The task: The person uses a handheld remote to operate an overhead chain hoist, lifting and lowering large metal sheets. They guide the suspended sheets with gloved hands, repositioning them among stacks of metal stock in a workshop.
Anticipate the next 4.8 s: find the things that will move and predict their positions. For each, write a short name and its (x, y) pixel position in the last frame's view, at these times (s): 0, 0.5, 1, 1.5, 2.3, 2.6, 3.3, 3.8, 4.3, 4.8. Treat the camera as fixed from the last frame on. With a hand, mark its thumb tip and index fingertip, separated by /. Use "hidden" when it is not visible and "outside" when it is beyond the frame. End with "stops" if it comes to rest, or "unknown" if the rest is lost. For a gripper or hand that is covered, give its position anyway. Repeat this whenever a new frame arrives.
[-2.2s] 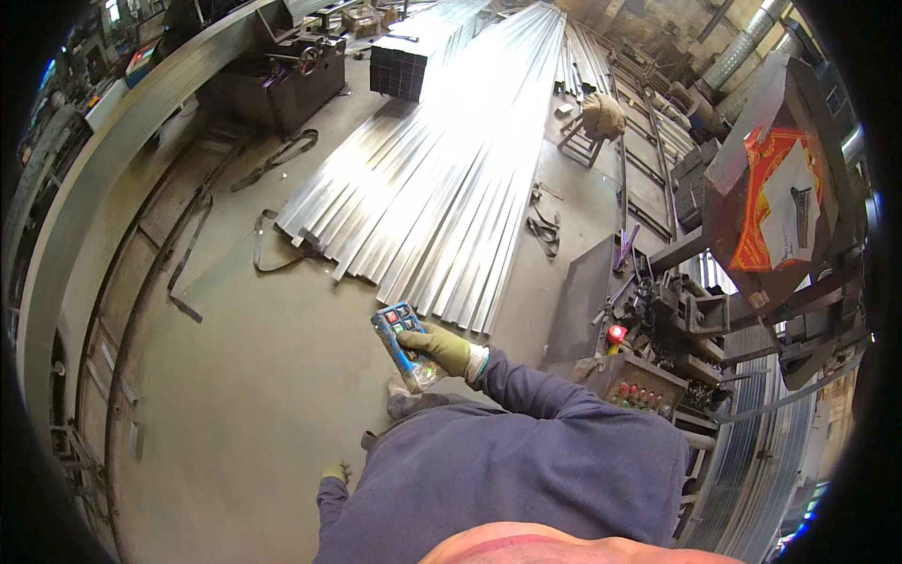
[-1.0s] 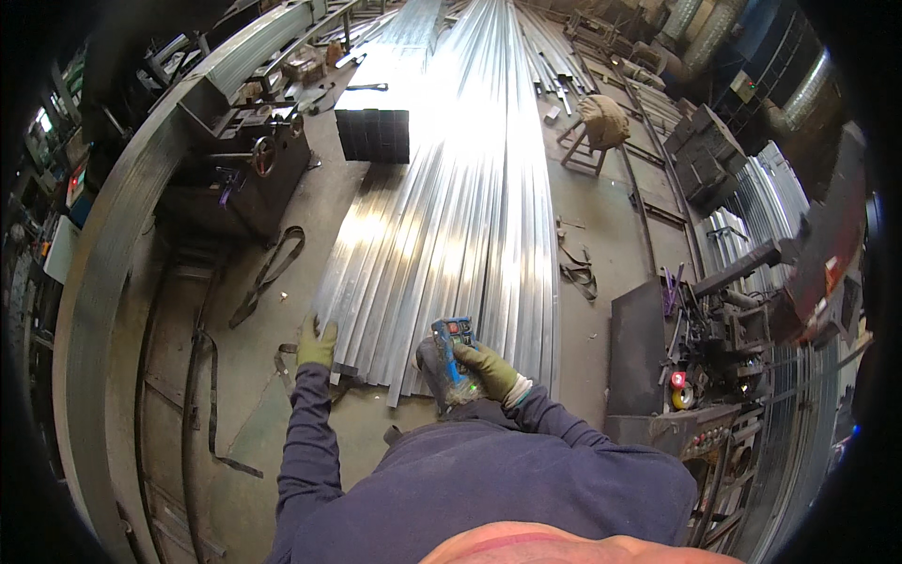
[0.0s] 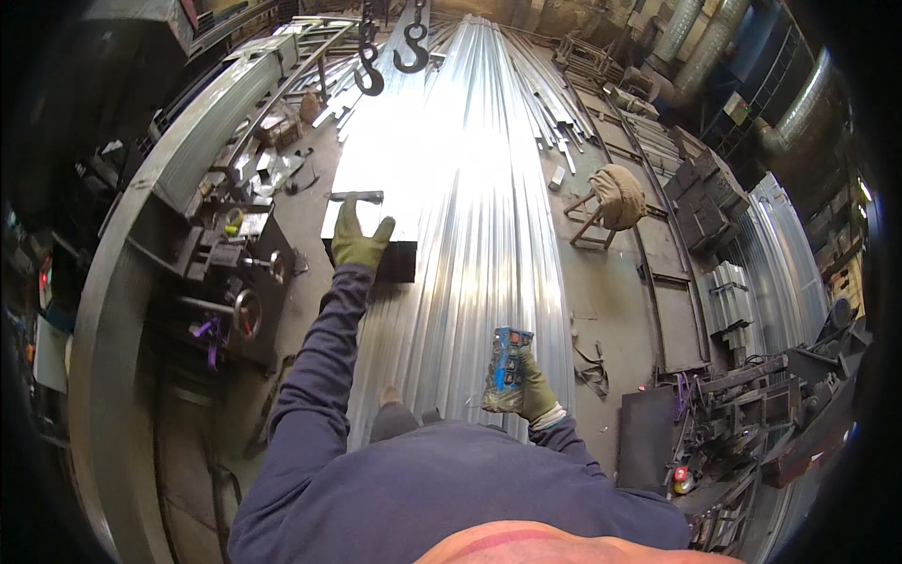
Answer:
blue handheld remote control: (507, 368) (513, 319) (546, 261) (565, 230) (519, 118) (509, 108) (435, 115) (403, 120) (376, 116) (351, 124)
steel hoist hook on chain: (369, 78) (369, 78) (369, 78) (369, 78) (446, 91) (428, 110) (395, 153) (350, 163) stops
steel hoist hook on chain: (411, 54) (411, 54) (411, 54) (411, 54) (487, 57) (476, 64) (418, 107) (385, 115) (301, 122) (282, 119)
dark lifting strap: (359, 196) (359, 196) (359, 196) (359, 196) (359, 196) (359, 196) (359, 196) (359, 196) (373, 220) (361, 201)
left hand: (392, 223)/(352, 195) (419, 62)/(378, 36) (401, 49)/(383, 51) (434, 102)/(422, 94) (442, 124)/(438, 118) (424, 127)/(420, 122) (398, 145)/(387, 141) (329, 225)/(317, 216) (340, 231)/(343, 225) (334, 206)/(337, 209)
right hand: (526, 350)/(499, 354) (533, 303)/(508, 305) (564, 246)/(540, 248) (579, 217)/(559, 218) (516, 111)/(514, 111) (502, 103)/(503, 99) (429, 107)/(423, 105) (396, 109)/(393, 112) (369, 107)/(379, 106) (344, 116)/(355, 117)

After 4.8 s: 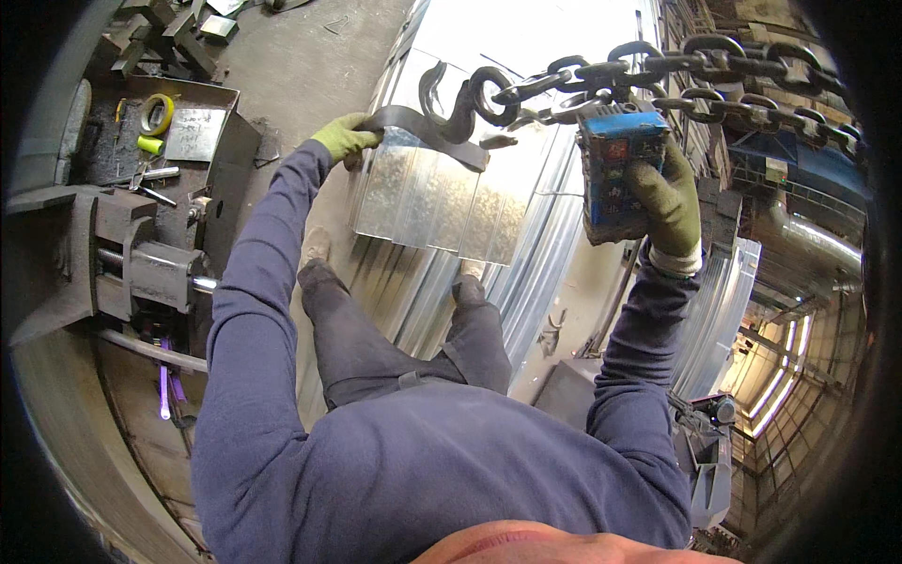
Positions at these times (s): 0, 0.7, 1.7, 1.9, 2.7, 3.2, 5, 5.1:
blue handheld remote control: (620, 172) (522, 171) (445, 153) (418, 123) (476, 105) hidden (514, 149) (514, 149)
steel hoist hook on chain: (458, 106) (458, 106) (458, 106) (458, 106) (458, 106) (458, 106) (390, 116) (395, 112)
steel hoist hook on chain: (505, 137) (429, 121) (423, 98) (407, 60) (407, 58) (407, 58) (446, 124) (448, 123)
dark lifting strap: (427, 131) (448, 142) (406, 123) (391, 93) (430, 106) (439, 124) (401, 130) (402, 129)
left hand: (378, 137)/(378, 132) (413, 141)/(408, 128) (396, 134)/(395, 89) (392, 100)/(392, 55) (409, 92)/(417, 78) (392, 104)/(393, 85) (377, 114)/(377, 104) (388, 126)/(381, 105)
right hand: (640, 169)/(617, 117) (532, 172)/(531, 131) (454, 163)/(456, 119) (425, 137)/(426, 92) (486, 92)/(465, 82) (457, 100)/(488, 74) (449, 112)/(446, 114) (455, 111)/(451, 113)

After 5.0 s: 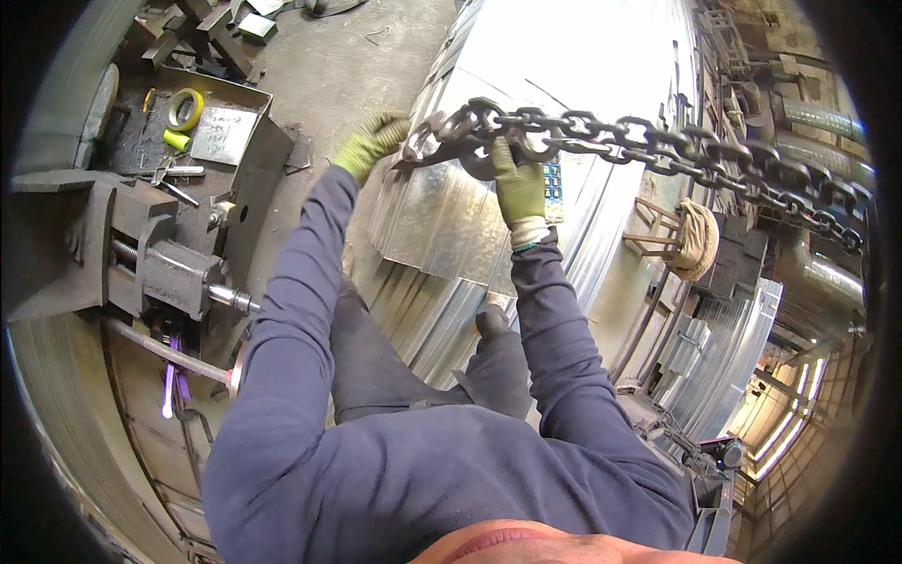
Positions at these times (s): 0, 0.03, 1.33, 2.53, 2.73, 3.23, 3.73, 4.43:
blue handheld remote control: (552, 190) (552, 190) (552, 190) (552, 190) (545, 182) (529, 166) (651, 296) (750, 243)
steel hoist hook on chain: (430, 138) (435, 134) (504, 125) (477, 159) (488, 132) (544, 175) (544, 175) hidden
steel hoist hook on chain: (489, 154) (491, 153) (535, 151) (528, 163) (551, 169) (577, 185) (577, 185) hidden
dark lifting strap: (440, 154) (441, 153) (483, 157) (455, 166) (495, 156) (593, 206) (663, 250) hidden
left hand: (416, 134)/(416, 123) (426, 148)/(420, 125) (458, 151)/(483, 145) (442, 170)/(453, 159) (434, 158)/(445, 139) (418, 155)/(420, 139) (398, 279)/(365, 258) (560, 248)/(530, 237)
right hand: (492, 141)/(489, 142) (499, 140)/(494, 141) (520, 140)/(516, 146) (505, 155)/(505, 153) (531, 191)/(538, 171) (507, 183)/(548, 170) (656, 312)/(639, 280) (759, 253)/(740, 225)

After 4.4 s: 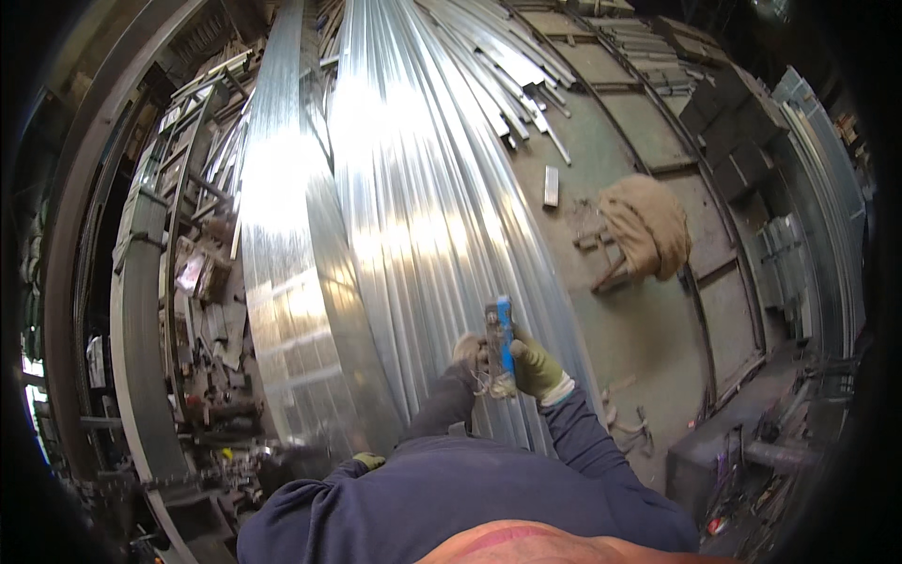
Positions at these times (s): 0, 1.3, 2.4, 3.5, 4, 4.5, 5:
blue handheld remote control: (499, 345) (472, 10) outside outside outside outside outside
left hand: (391, 454)/(382, 451) (376, 136)/(370, 148) (395, 6)/(390, 15) outside outside outside outside
right hand: (519, 345)/(488, 321) (480, 8)/(475, 18) outside outside outside outside outside

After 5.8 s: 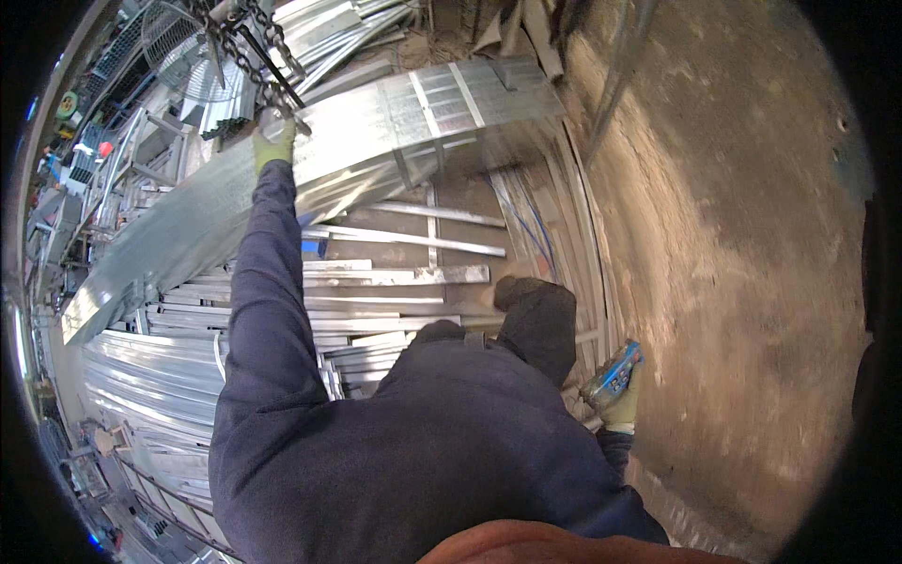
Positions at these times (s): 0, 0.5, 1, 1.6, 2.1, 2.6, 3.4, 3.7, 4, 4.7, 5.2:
blue handheld remote control: (609, 378) (621, 165) (584, 98) (494, 57) outside outside (343, 33) (327, 41) (340, 38) outside (291, 54)
steel hoist hook on chain: (276, 121) (291, 117) (309, 123) (290, 148) stops
pedestal fan with round base: (242, 35) (242, 35) (242, 35) (242, 35) (242, 35) (242, 35) (242, 35) (242, 35) (259, 42) (273, 52) (275, 19)
left hand: (295, 123)/(259, 129) (267, 93)/(248, 113) (282, 122)/(278, 136) (306, 196)/(290, 220) (369, 152)/(353, 172) (408, 140)/(387, 155) (350, 63)/(338, 79) (330, 46)/(333, 56) (329, 33)/(337, 50) outside/(291, 17) (278, 51)/(286, 63)
right hand: (644, 361)/(617, 358) (631, 144)/(614, 152) (585, 82)/(574, 93) (491, 43)/(485, 57) outside outside (336, 28)/(337, 40) (325, 23)/(323, 39) (270, 54)/(268, 58) (266, 69)/(259, 73) (269, 32)/(274, 38)

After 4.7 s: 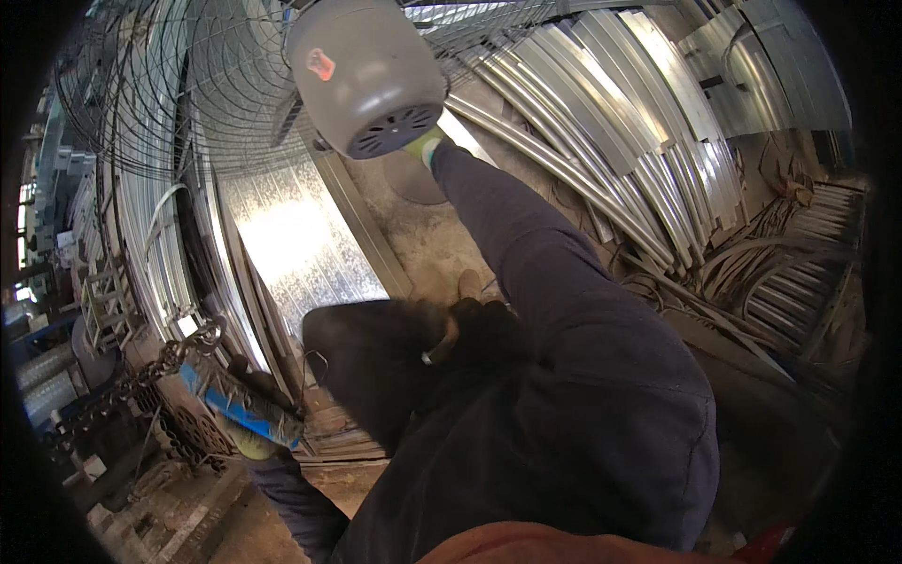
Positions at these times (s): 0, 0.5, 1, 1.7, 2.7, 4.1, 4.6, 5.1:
blue handheld remote control: (240, 402) (288, 275) (300, 203) (382, 158) (512, 165) (472, 183) (453, 206) (425, 205)
pedestal fan with round base: (402, 127) (503, 74) (550, 32) (804, 131) (825, 195) (816, 183) (811, 179) hidden
left hand: (214, 407)/(236, 352) (262, 270)/(293, 253) (271, 195)/(306, 185) (362, 133)/(391, 144) (505, 143)/(513, 166) (460, 169)/(472, 182) (434, 197)/(454, 203) (419, 207)/(422, 200)
right hand: (377, 126)/(384, 103) (472, 74)/(479, 82) (508, 29)/(527, 33) (825, 86)/(826, 92) (845, 180)/(845, 212) (829, 167)/(824, 197) (790, 137)/(787, 151) (410, 176)/(402, 183)

